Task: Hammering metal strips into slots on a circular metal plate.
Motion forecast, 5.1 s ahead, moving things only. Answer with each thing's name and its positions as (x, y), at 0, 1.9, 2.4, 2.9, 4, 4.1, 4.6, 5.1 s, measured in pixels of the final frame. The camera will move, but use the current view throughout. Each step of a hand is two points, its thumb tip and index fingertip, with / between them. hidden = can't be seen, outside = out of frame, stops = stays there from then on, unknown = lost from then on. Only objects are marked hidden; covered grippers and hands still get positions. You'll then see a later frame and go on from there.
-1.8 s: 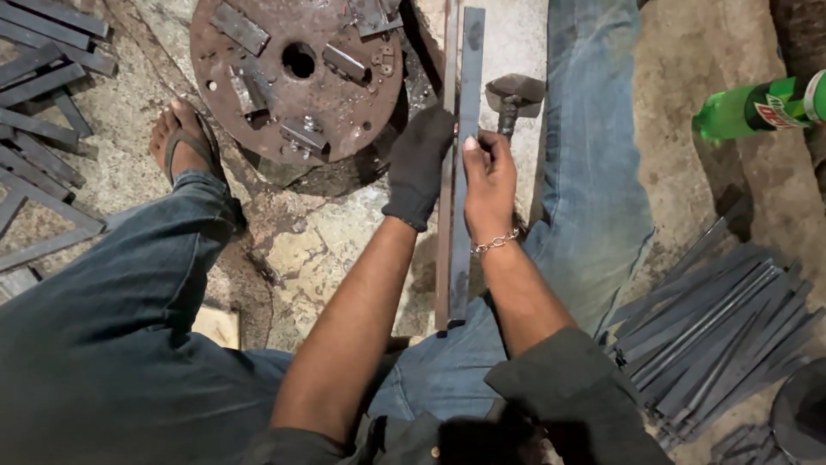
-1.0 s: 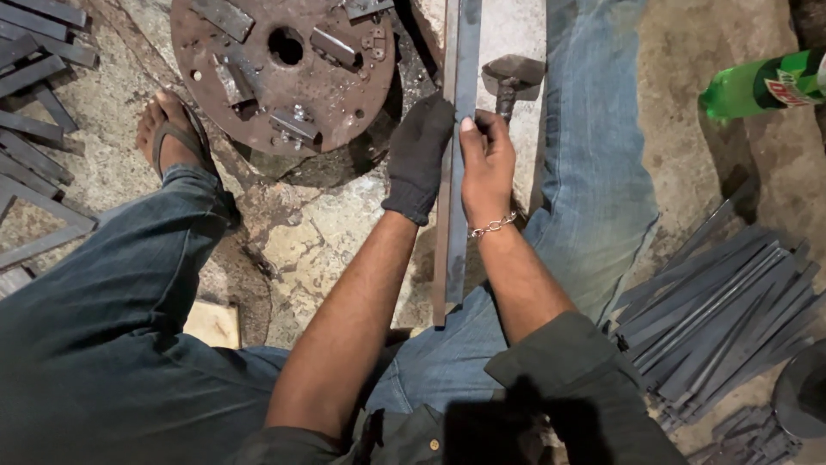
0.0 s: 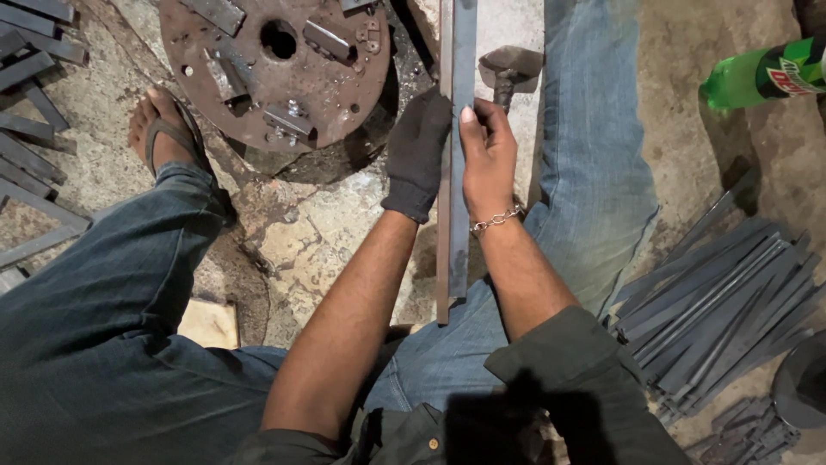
flat blue-grey metal strip: (460, 137) hidden hidden hidden (428, 186) (427, 186) (426, 182) (440, 174)
rusty square metal bar: (445, 149) hidden hidden hidden (417, 200) (417, 200) (418, 195) (393, 233)
left hand: (441, 100)/(444, 90) (268, 196)/(268, 181) (532, 210)/(547, 218) (539, 169)/(547, 179) (416, 169)/(419, 160) (416, 168)/(418, 159) (413, 166)/(414, 155) (401, 222)/(391, 219)

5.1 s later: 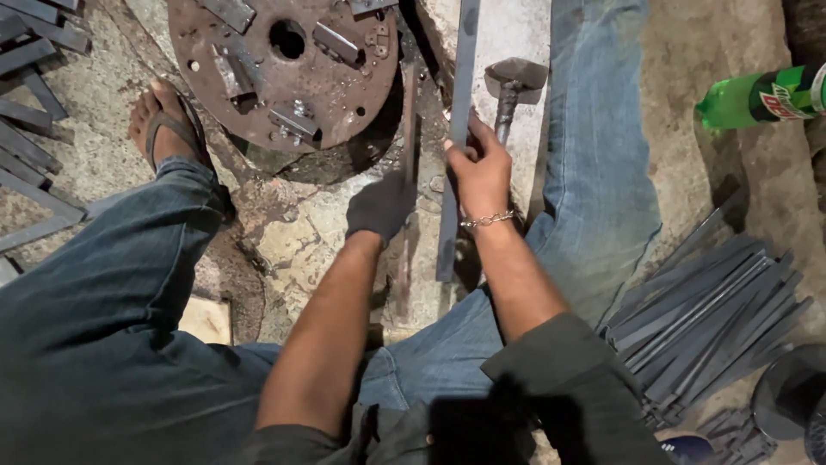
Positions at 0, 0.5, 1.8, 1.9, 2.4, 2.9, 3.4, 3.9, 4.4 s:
flat blue-grey metal strip: (458, 129) (450, 103) (462, 80) (467, 82) (473, 72) (469, 67) (464, 92) (466, 100) (481, 78)
rusty square metal bar: (408, 187) (402, 222) (397, 243) stops
metal-handled hammer: (503, 123) (503, 123) (503, 123) (500, 145) (531, 113) (513, 89) (501, 108) (522, 102) (504, 111)
left hand: (416, 178)/(405, 179) (400, 212)/(396, 213) (450, 125)/(455, 133) (447, 137)/(454, 136) (457, 112)/(449, 132) (452, 129)/(448, 139) (449, 153)/(449, 181) (453, 163)/(455, 198) (469, 130)/(466, 145)
right hand: (450, 145)/(465, 117) (442, 151)/(457, 121) (493, 157)/(527, 147) (475, 168)/(512, 161) (506, 152)/(517, 156) (499, 127)/(515, 138) (488, 138)/(505, 144) (503, 128)/(520, 138) (496, 138)/(514, 149)

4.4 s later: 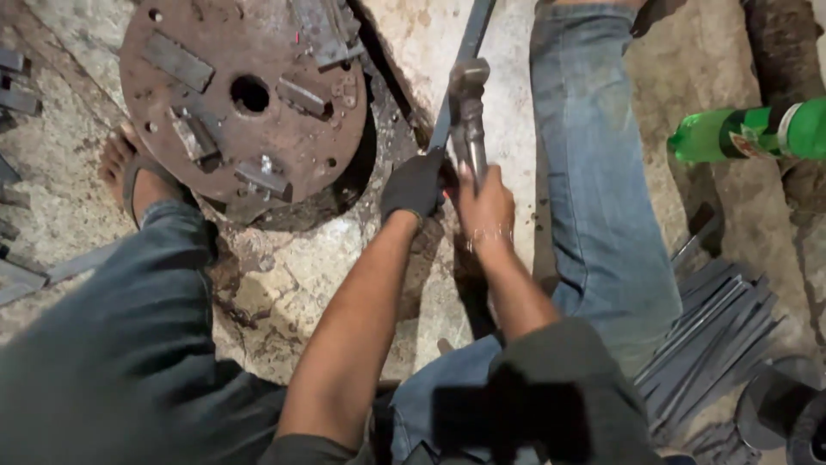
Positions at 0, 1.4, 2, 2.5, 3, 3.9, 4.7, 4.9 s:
flat blue-grey metal strip: (448, 110) (442, 175) (445, 112) (488, 96) (500, 158) (465, 90) (442, 144) (441, 149)
metal-handled hammer: (474, 145) (469, 149) (493, 153) (495, 242) (495, 242) (485, 160) (485, 134) (526, 121)
left hand: (441, 161)/(439, 174) (436, 236)/(440, 270) (434, 189)/(441, 213) (484, 132)/(487, 161) (444, 215)/(447, 246) (452, 151)/(469, 181) (430, 225)/(433, 233) (429, 231)/(432, 239)
right hand: (468, 168)/(487, 176) (460, 164)/(478, 173) (481, 172)/(501, 180) (502, 136)/(499, 110) (525, 125)/(539, 119) (468, 179)/(499, 171) (474, 148)/(484, 162) (499, 142)/(496, 159)

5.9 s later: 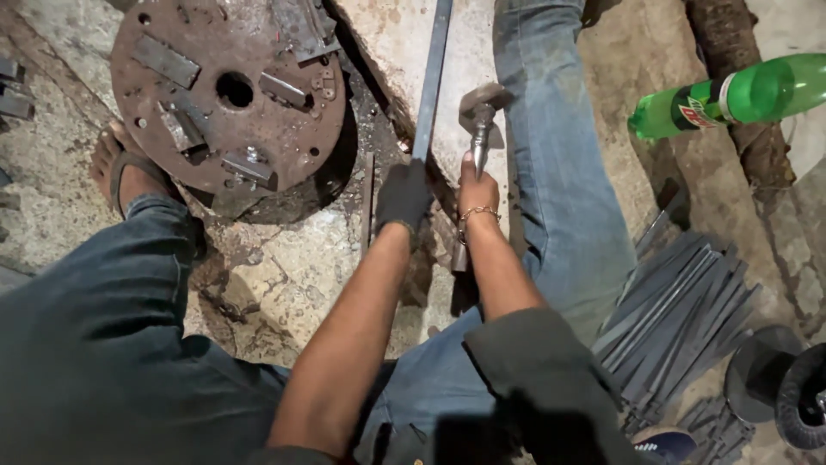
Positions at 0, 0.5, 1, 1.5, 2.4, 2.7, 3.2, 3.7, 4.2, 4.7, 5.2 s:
flat blue-grey metal strip: (431, 90) (457, 65) (440, 89) (458, 54) (453, 138) (435, 74) (447, 80) (436, 107) (432, 209) (437, 127) (462, 59)
metal-handled hammer: (480, 152) (488, 119) (486, 131) (445, 141) (482, 126) (476, 126) (469, 140) (496, 104) (447, 113) (460, 128) (473, 119)
left hand: (430, 170)/(423, 181) (453, 97)/(482, 125) (428, 162)/(441, 188) (431, 201)/(431, 204) (446, 224)/(449, 242) (414, 138)/(437, 151) (436, 140)/(442, 157) (428, 195)/(430, 212) (438, 229)/(432, 246) (437, 213)/(434, 231) (458, 106)/(480, 127)
right hand: (468, 157)/(461, 186) (471, 159)/(455, 152) (470, 145)/(465, 171) (435, 159)/(450, 168) (467, 134)/(470, 157) (460, 134)/(463, 156) (455, 140)/(457, 162) (475, 127)/(469, 150) (433, 135)/(445, 149) (450, 141)/(459, 158) (464, 136)/(478, 141)

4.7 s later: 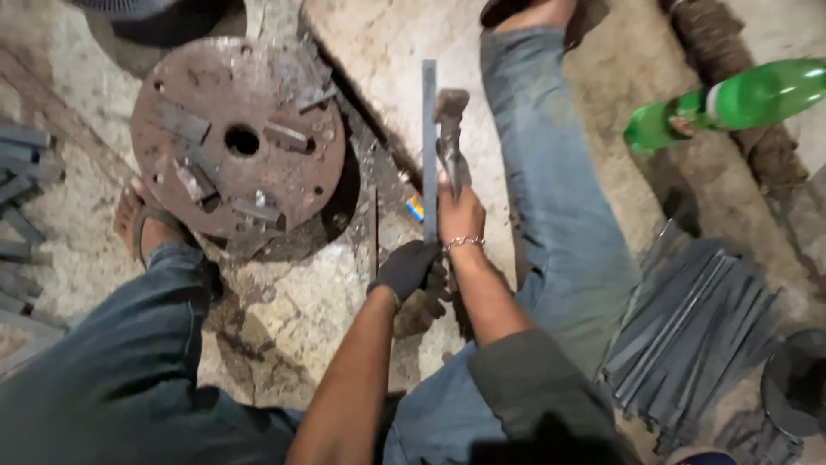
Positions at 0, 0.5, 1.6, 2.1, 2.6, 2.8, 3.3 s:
flat blue-grey metal strip: (430, 161) (442, 102) hidden hidden (404, 124) (416, 110) (433, 108)
metal-handled hammer: (452, 161) (461, 152) (440, 127) (431, 142) (447, 146) (442, 151) (453, 156)
left hand: (437, 245)/(436, 262) (443, 145)/(466, 162) unknown
right hand: (443, 174)/(455, 189) (456, 168)/(471, 171) (435, 144)/(443, 161) (426, 153)/(434, 167) (442, 153)/(445, 171) (436, 159)/(442, 173) (446, 168)/(449, 186)

